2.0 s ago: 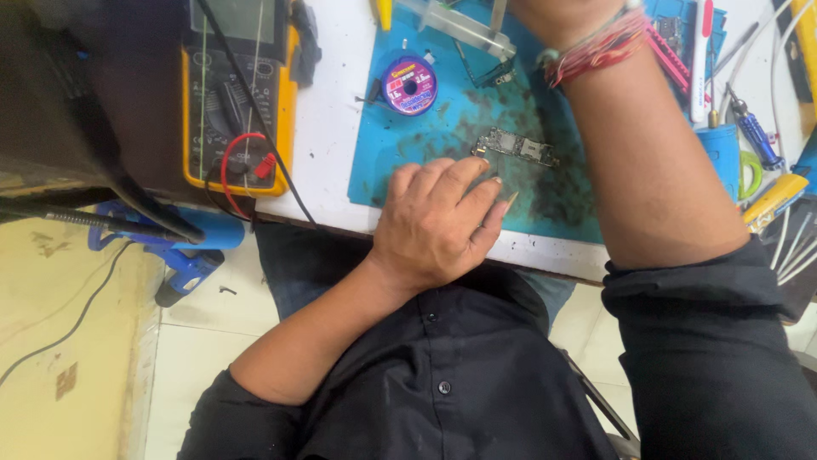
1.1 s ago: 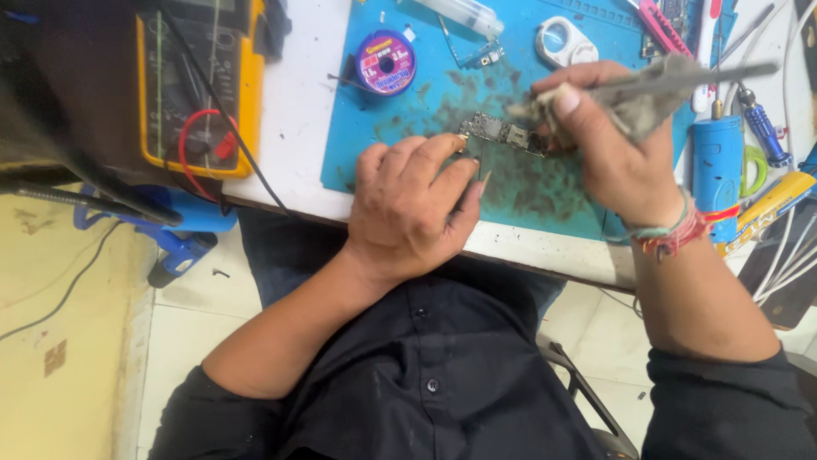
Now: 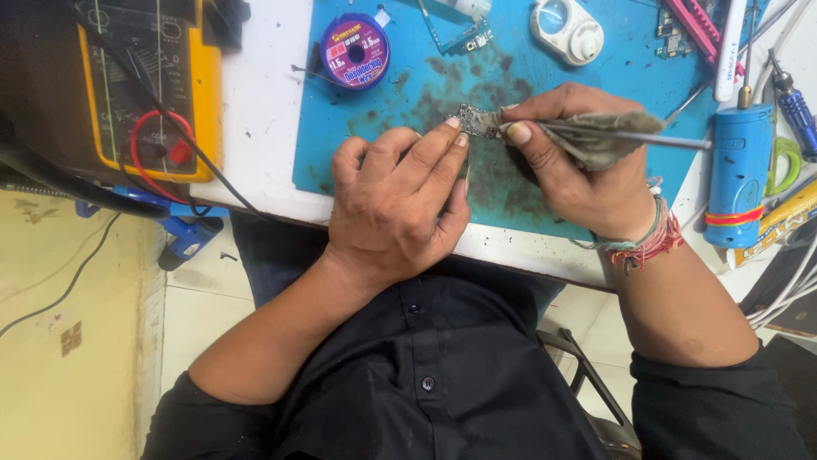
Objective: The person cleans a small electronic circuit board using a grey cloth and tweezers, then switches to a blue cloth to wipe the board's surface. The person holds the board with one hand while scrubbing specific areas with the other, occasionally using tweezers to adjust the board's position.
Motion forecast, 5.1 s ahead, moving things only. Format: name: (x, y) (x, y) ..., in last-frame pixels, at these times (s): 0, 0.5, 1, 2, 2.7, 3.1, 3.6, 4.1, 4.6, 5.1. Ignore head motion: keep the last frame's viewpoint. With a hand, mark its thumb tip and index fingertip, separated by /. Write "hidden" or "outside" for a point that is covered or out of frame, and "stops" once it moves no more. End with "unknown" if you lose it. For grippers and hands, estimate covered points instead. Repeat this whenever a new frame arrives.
grey cloth: (594, 135) (573, 168) (565, 181) (555, 191) (598, 137) (560, 149) (545, 162) (547, 166) (550, 171) (554, 165)
metal tweezers: (610, 134) (586, 174) (576, 188) (572, 196) (621, 160) (583, 169) (566, 178) (563, 183) stops
left hand: (459, 183)/(459, 134) (459, 183)/(459, 134) (458, 184)/(459, 135) (458, 184)/(457, 136) (447, 165)/(452, 116) (476, 196)/(444, 163) (467, 187)/(454, 160) stops
right hand: (510, 127)/(514, 122) (500, 146)/(507, 131) (496, 151)/(500, 131) (501, 161)/(494, 141) (547, 115)/(566, 98) (503, 149)/(518, 133) (495, 157)/(507, 146) (494, 159)/(509, 145) (497, 166)/(506, 149) (503, 155)/(516, 144)

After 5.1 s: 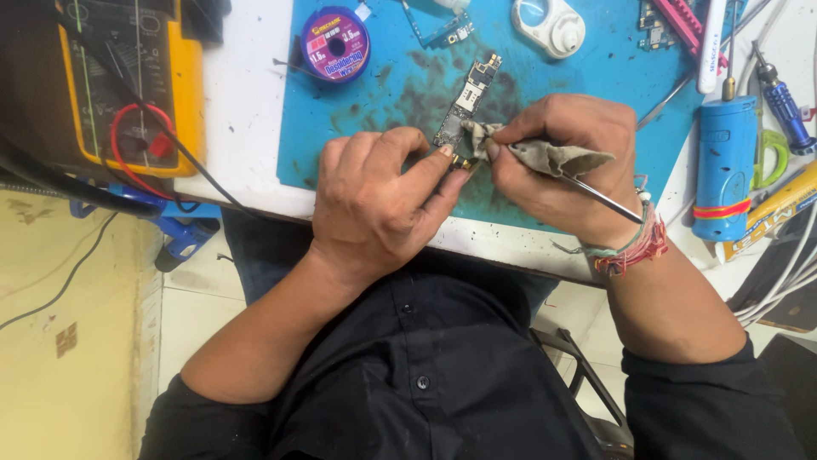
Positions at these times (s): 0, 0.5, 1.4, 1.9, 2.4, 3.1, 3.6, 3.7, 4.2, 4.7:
grey cloth: (546, 156) (541, 154) (529, 162) (534, 170) (541, 161) (525, 170) (527, 157) (519, 171) (524, 163) (602, 123)
metal tweezers: (562, 175) (556, 173) (544, 178) (551, 186) (553, 179) (542, 186) (541, 175) (537, 189) (539, 181) (610, 150)
left hand: (460, 179)/(444, 150) (461, 175)/(447, 149) (459, 175)/(447, 147) (457, 177)/(445, 149) (459, 175)/(448, 148) (456, 178)/(444, 150) (457, 176)/(445, 148) (454, 180)/(442, 152) (458, 178)/(444, 151) (458, 180)/(428, 132)
right hand: (495, 148)/(508, 136) (484, 144)/(496, 132) (480, 155)/(486, 134) (489, 166)/(492, 151) (484, 157)/(496, 144) (480, 166)/(483, 148) (476, 149)/(486, 133) (478, 170)/(480, 151) (476, 155)/(488, 139) (538, 106)/(552, 108)

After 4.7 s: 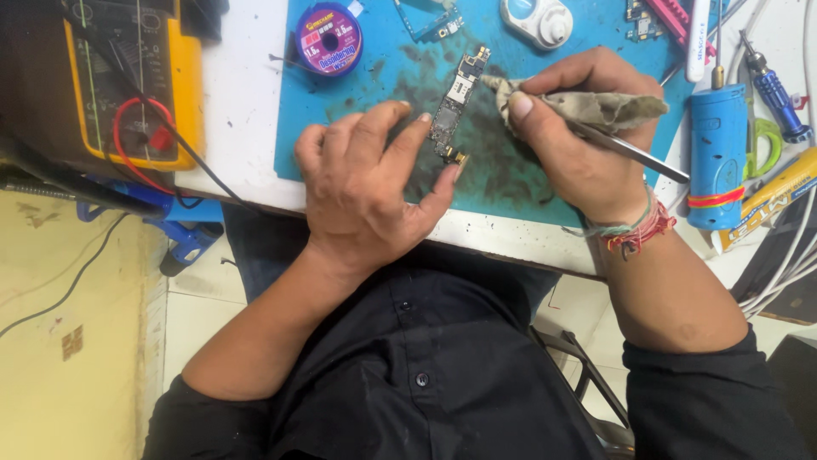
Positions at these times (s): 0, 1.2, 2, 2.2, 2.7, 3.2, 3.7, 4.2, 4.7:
small narrow circuit board: (454, 102) (441, 117) (441, 114) (439, 115) (440, 113) (436, 118) (434, 119) (436, 116) (438, 114)
grey cloth: (585, 109) (529, 140) (527, 139) (523, 140) (525, 139) (531, 138) (517, 143) (508, 149) (516, 136)
metal tweezers: (594, 134) (548, 156) (545, 154) (540, 155) (543, 155) (547, 157) (531, 162) (529, 166) (531, 153)
left hand: (450, 169)/(419, 123) (431, 151)/(424, 116) (431, 151)/(429, 110) (431, 149)/(430, 108) (430, 151)/(428, 109) (437, 147)/(410, 135) (430, 152)/(411, 137) stops
right hand: (523, 95)/(538, 97) (479, 140)/(486, 129) (475, 137)/(483, 126) (473, 139)/(480, 123) (471, 136)/(482, 126) (478, 130)/(495, 124) (467, 139)/(477, 126) (459, 145)/(467, 131) (466, 134)/(472, 121)

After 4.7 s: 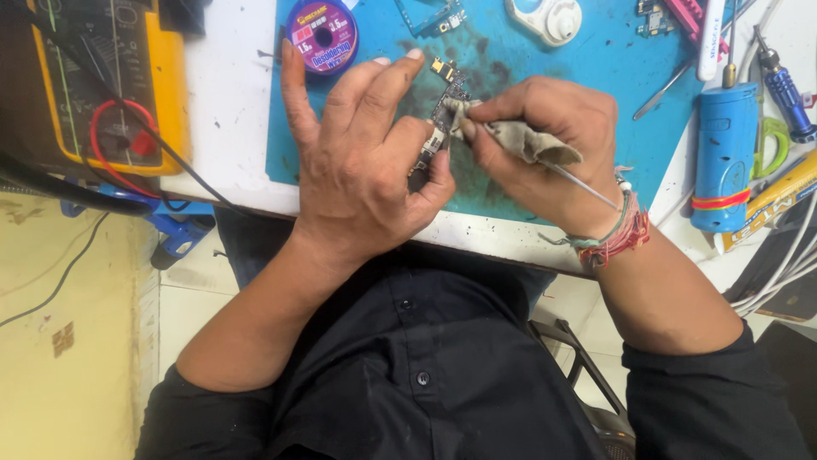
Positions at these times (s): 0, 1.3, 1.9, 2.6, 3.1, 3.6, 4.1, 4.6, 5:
grey cloth: (523, 141) (522, 157) (532, 152) (583, 121) (584, 122) (516, 174) (314, 38) (312, 46) (312, 46)
metal tweezers: (539, 158) (542, 175) (549, 171) (589, 147) (590, 146) (578, 163) (599, 117) (569, 115) (576, 114)
left hand: (434, 154)/(415, 143) (437, 151)/(414, 145) (436, 151)/(411, 146) (436, 151)/(440, 119) (447, 149)/(438, 121) (442, 183)/(443, 163) (299, 75)/(262, 57) (444, 162)/(428, 142) (446, 162)/(439, 134)
right hand: (471, 136)/(478, 124) (477, 153)/(481, 136) (482, 142)/(495, 134) (509, 105)/(525, 106) (510, 102)/(527, 104) (612, 143)/(496, 157) (565, 83)/(548, 85) (517, 95)/(515, 90) (527, 91)/(527, 76)

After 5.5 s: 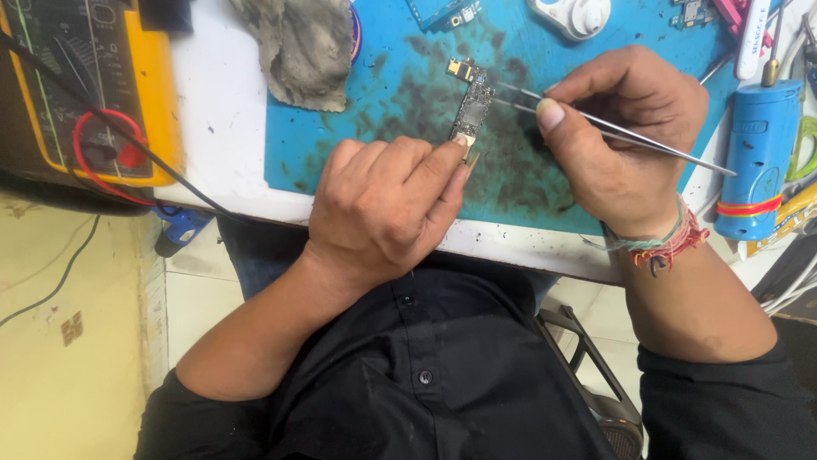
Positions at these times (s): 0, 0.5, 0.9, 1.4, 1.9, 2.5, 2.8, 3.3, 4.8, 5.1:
small narrow circuit board: (468, 123) (468, 119) (468, 120) (471, 119) (468, 102) (464, 97) (465, 94) (460, 95) (458, 127) (457, 128)
metal tweezers: (610, 129) (590, 145) (590, 146) (604, 138) (616, 128) (612, 127) (610, 128) (605, 130) (518, 145) (516, 146)
left hand: (461, 169)/(464, 138) (460, 166)/(463, 130) (461, 167)/(464, 131) (460, 168)/(465, 130) (460, 164)/(483, 106) (460, 163)/(476, 102) (459, 162)/(475, 101) (460, 164)/(471, 102) (457, 167)/(443, 116) (455, 167)/(443, 118)
right hand: (549, 103)/(564, 106) (526, 120)/(544, 119) (523, 119)/(543, 119) (542, 110)/(561, 113) (558, 92)/(574, 98) (552, 94)/(568, 98) (551, 95)/(566, 97) (548, 95)/(560, 101) (494, 148)/(477, 131) (492, 146)/(472, 129)

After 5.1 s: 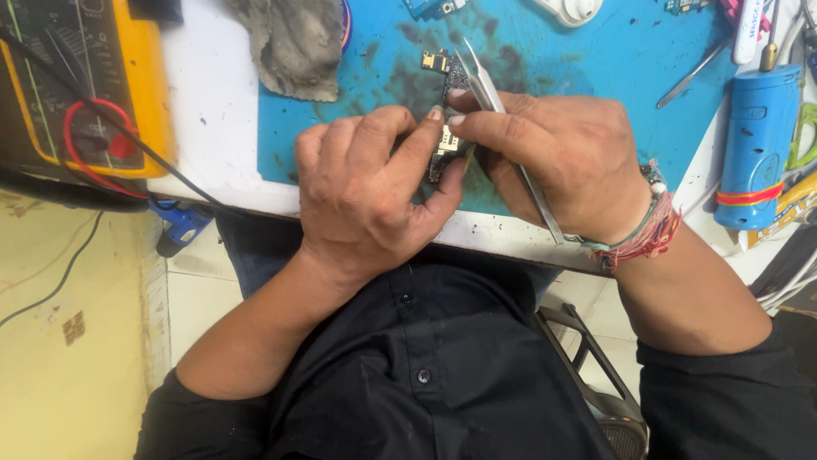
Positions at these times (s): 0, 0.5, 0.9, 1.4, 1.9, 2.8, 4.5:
small narrow circuit board: (451, 120) (450, 120) (451, 115) (463, 113) (459, 108) (460, 96) (495, 88)
metal tweezers: (511, 138) (508, 147) (524, 139) (688, 76) (678, 74) (617, 107) (692, 62)
left hand: (450, 161)/(436, 111) (449, 160)/(433, 112) (442, 156)/(434, 107) (447, 146)/(436, 107) (430, 134)/(434, 94) (426, 137)/(440, 81) outside
right hand: (487, 139)/(465, 122) (490, 147)/(467, 135) (499, 141)/(475, 125) (639, 49)/(681, 10) (649, 42)/(657, 27) (569, 87)/(581, 67) (652, 23)/outside

